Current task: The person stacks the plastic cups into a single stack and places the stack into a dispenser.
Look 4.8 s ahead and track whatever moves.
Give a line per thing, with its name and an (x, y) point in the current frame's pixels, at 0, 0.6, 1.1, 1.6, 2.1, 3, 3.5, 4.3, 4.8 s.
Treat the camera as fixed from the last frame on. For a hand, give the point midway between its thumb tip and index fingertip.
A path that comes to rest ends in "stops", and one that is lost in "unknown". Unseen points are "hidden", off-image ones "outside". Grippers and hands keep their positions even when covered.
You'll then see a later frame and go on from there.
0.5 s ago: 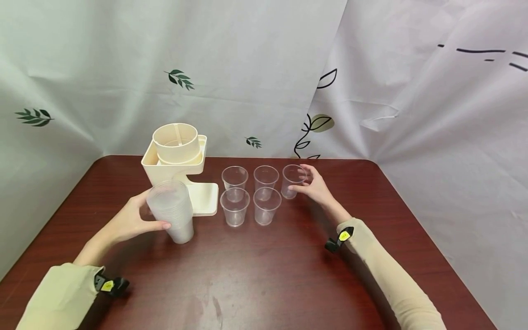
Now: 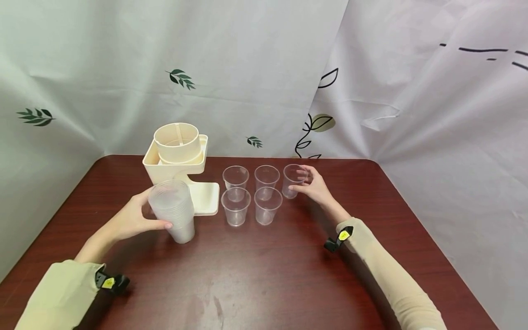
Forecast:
clear plastic cup: (293, 182) (293, 181) (295, 178) (299, 175) (300, 172) (293, 167) (282, 168) (262, 167) (249, 166)
right hand: (293, 176) (292, 178) (293, 174) (297, 169) (298, 165) (291, 160) (279, 160) (258, 159) (245, 158)

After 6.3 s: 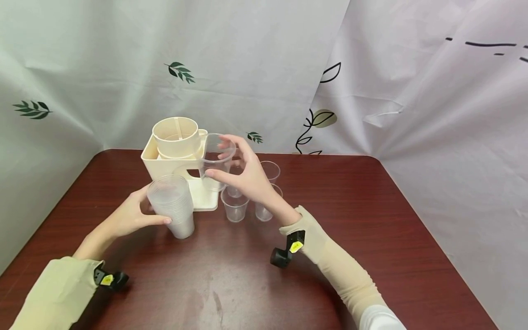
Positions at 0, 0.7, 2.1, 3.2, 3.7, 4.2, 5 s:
clear plastic cup: (216, 161) (200, 161) (172, 166) (168, 178) (169, 183) (170, 189) (168, 194)
right hand: (209, 153) (193, 152) (168, 155) (164, 167) (164, 172) (164, 178) (162, 185)

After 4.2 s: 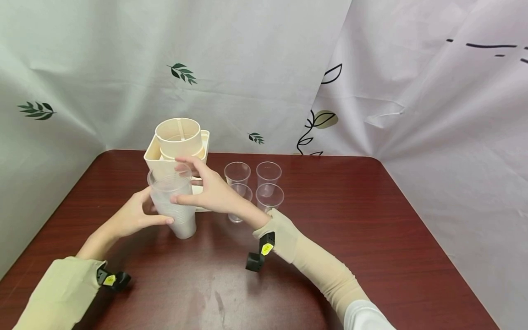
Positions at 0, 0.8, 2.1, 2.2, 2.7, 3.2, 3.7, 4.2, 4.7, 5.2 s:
right hand: (167, 178) (165, 185) (169, 187) (170, 187) (181, 189) (202, 187) (224, 184) (247, 182) (267, 187) (275, 190)

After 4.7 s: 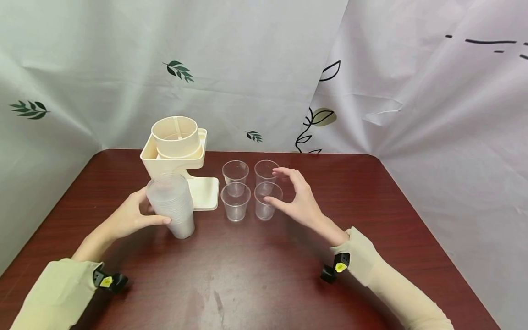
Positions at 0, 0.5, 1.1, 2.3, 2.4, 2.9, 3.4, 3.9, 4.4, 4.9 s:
clear plastic cup: (267, 202) (267, 202) (267, 202) (266, 201) (266, 201) (269, 199) (271, 193) (271, 189) (265, 182) (250, 176)
right hand: (265, 186) (274, 189) (272, 193) (263, 198) (263, 199) (264, 198) (267, 192) (266, 187) (261, 181) (247, 175)

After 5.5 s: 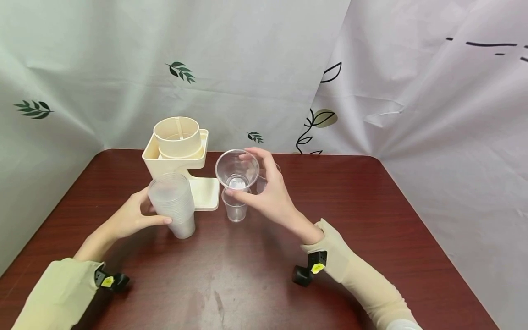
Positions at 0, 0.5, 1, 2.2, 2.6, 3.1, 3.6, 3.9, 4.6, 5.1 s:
clear plastic cup: (237, 172) (219, 173) (210, 172) (184, 161) (177, 160) (170, 166) (170, 168) (169, 172) (169, 178) (170, 182)
right hand: (231, 172) (213, 173) (203, 170) (178, 157) (171, 156) (164, 158) (166, 161) (164, 165) (166, 167) (166, 171)

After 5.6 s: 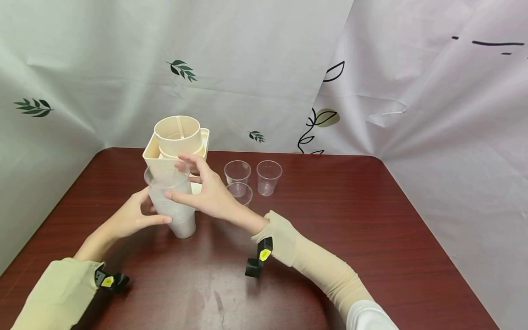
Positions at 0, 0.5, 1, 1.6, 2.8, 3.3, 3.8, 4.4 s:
right hand: (166, 174) (164, 180) (165, 183) (165, 182) (175, 186) (194, 187) (211, 183) (230, 177)

